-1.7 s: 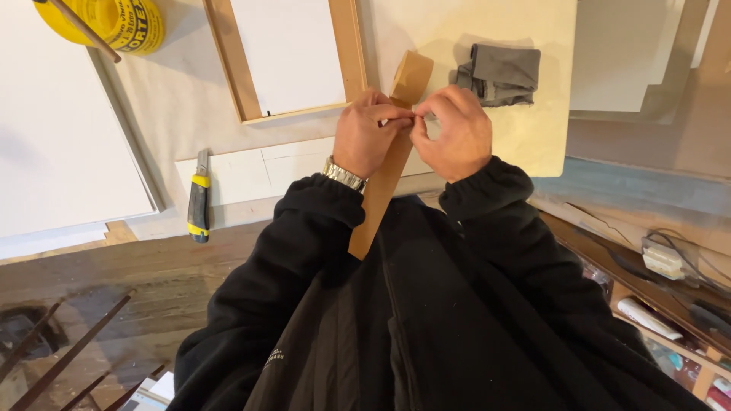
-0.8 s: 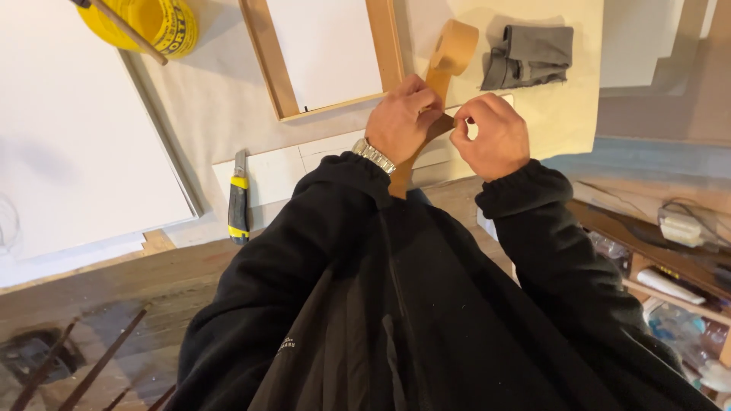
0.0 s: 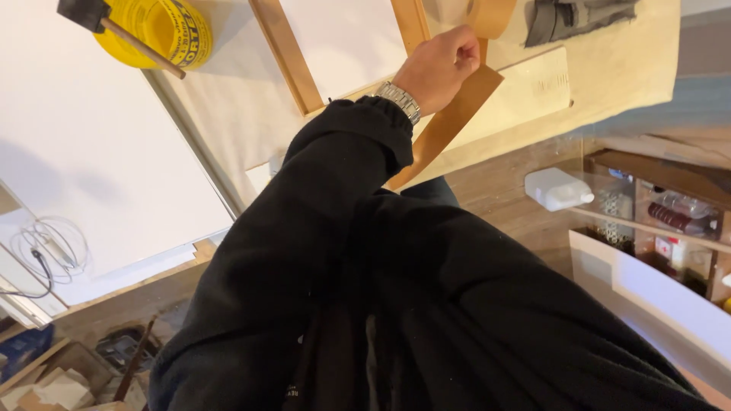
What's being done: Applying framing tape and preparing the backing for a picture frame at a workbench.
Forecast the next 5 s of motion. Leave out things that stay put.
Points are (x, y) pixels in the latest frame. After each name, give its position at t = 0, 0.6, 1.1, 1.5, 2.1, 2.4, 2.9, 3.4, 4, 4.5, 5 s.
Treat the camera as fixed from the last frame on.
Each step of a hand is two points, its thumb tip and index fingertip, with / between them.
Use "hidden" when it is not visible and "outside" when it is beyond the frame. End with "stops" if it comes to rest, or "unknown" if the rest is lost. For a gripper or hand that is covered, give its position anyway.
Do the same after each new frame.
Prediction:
roll of brown paper tape: (491, 15) (491, 15) (491, 15) (491, 15) (491, 15) (491, 15) (491, 15) (491, 15) (491, 15) outside outside
yellow and black utility knife: (275, 164) (488, 197) outside (588, 96) (615, 113) (607, 129) (572, 114) (572, 97) outside outside outside
strip of brown paper tape: hidden hidden hidden hidden hidden hidden hidden hidden (450, 149) (252, 132) (280, 128)
left hand: (475, 56)/(470, 59) (464, 49)/(452, 41) (455, 69)/(452, 67) (459, 92)/(456, 81) (471, 97)/(467, 74) (471, 97)/(468, 74) (479, 99)/(475, 65) (493, 96)/(485, 55) (468, 107)/(460, 57) (238, 122)/(209, 110) (309, 131)/(280, 106)
right hand: (345, 222)/(335, 214) (496, 210)/(478, 184) outside (597, 104)/(567, 96) (646, 83)/(591, 102) (598, 135)/(583, 134) (563, 133)/(579, 126) (562, 118)/(581, 114) outside outside (552, 7)/outside

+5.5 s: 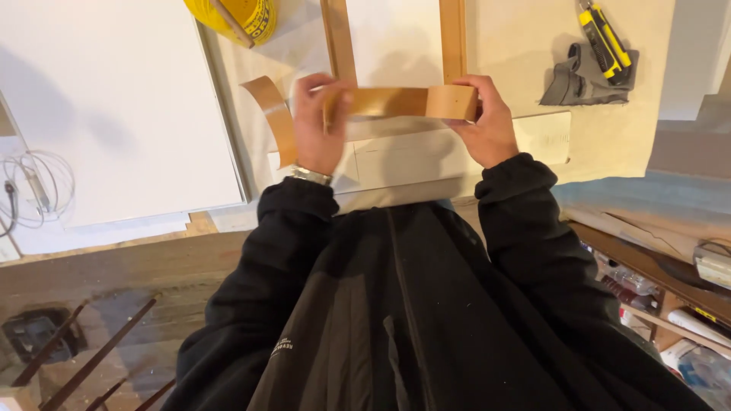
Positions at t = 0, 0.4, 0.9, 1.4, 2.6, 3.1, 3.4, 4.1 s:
roll of brown paper tape: (452, 103) (463, 94) (485, 81) (488, 80) (483, 84) (481, 83) (479, 83) (497, 78)
left hand: (345, 101)/(352, 86) (320, 105)/(317, 106) (329, 109)/(321, 106) (329, 107)/(318, 105) (331, 112)/(328, 97) stops
right hand: (442, 118)/(457, 83) (460, 102)/(480, 64) (483, 86)/(509, 51) (489, 84)/(517, 49) (487, 93)/(507, 58) (486, 95)/(502, 58) (487, 93)/(501, 59) (499, 86)/(518, 58)

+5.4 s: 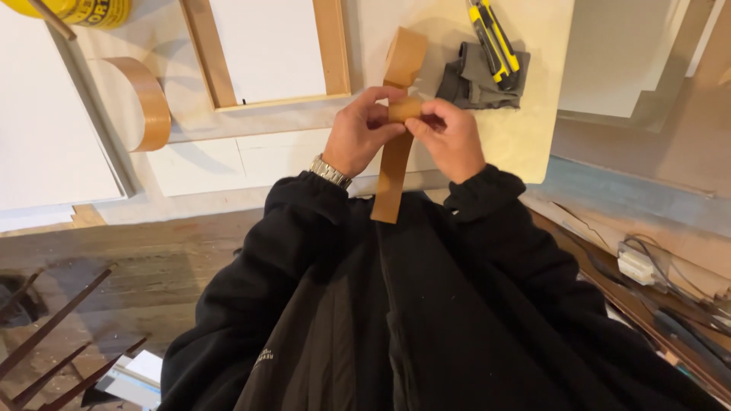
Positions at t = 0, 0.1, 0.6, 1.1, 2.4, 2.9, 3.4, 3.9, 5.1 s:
yellow and black utility knife: (495, 43) (495, 43) (495, 43) (495, 43) (412, 133) (405, 126) (414, 127) (540, 31) (520, 31)
strip of brown paper tape: hidden hidden hidden hidden hidden hidden hidden (349, 133) (336, 163)
left hand: (400, 127)/(400, 97) (401, 128)/(398, 98) (391, 128)/(392, 115) (381, 123)/(380, 119) (364, 104)/(367, 101) (364, 112)/(365, 102) (372, 112)/(369, 108) (366, 115)/(371, 85) (344, 171)/(329, 136)
right hand: (411, 124)/(414, 118) (412, 125)/(416, 119) (403, 126)/(412, 113) (393, 123)/(395, 119) (408, 148)/(417, 131) (402, 141)/(407, 114) (412, 141)/(411, 115) (531, 48)/(548, 22) (339, 173)/(349, 153)

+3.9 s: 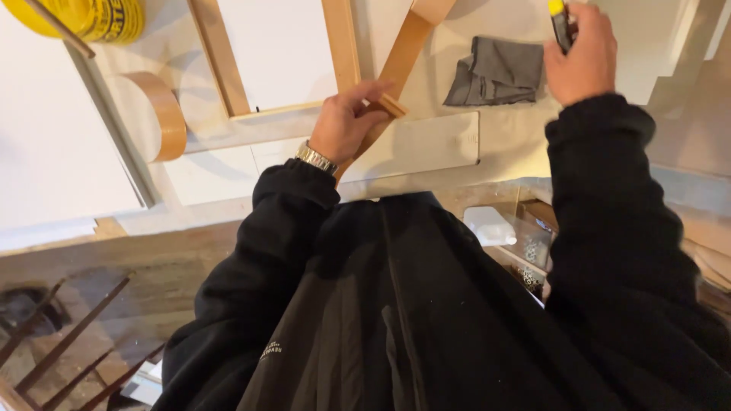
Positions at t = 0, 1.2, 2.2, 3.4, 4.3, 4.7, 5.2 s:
yellow and black utility knife: (561, 23) (540, 19) stops
strip of brown paper tape: (368, 137) (356, 168) (292, 145) (227, 171) (228, 192) (241, 199) (264, 191)
left hand: (384, 118)/(388, 88) (363, 175)/(347, 141) (244, 158)/(209, 118) (200, 151)/(198, 149) (236, 183)/(228, 151) (236, 188)/(239, 183) (205, 195)/(206, 190)
right hand: (551, 41)/(570, 13) (359, 178)/(369, 157) (361, 133)/(381, 115) (260, 166)/(260, 160) (274, 186)/(272, 180) (295, 184)/(292, 179) (346, 192)/(341, 188)

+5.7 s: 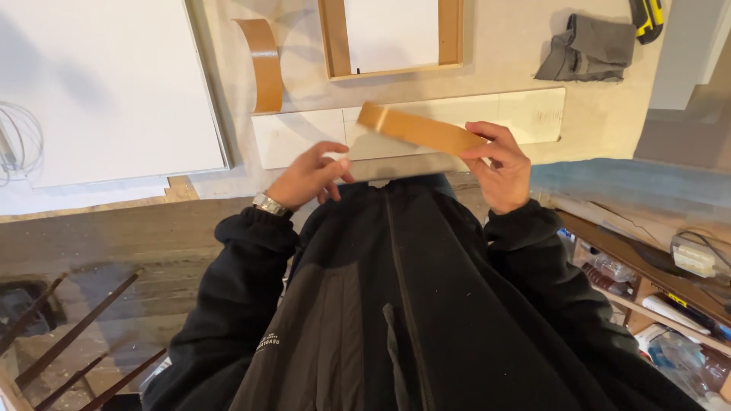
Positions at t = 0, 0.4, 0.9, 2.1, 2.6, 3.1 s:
strip of brown paper tape: (265, 64) (265, 64) (265, 64) (265, 64) (260, 50) (273, 19)
strip of brown paper tape: (423, 131) (414, 141) (405, 139) (380, 111) stops
left hand: (341, 157)/(342, 148) (352, 135)/(344, 124) (347, 149)/(345, 155) (325, 140)/(312, 149) (270, 111)/(270, 103) (244, 64)/(252, 62)
right hand: (464, 158)/(463, 153) (470, 174)/(468, 174) (453, 141)/(461, 128) (476, 112)/(496, 97) outside unknown

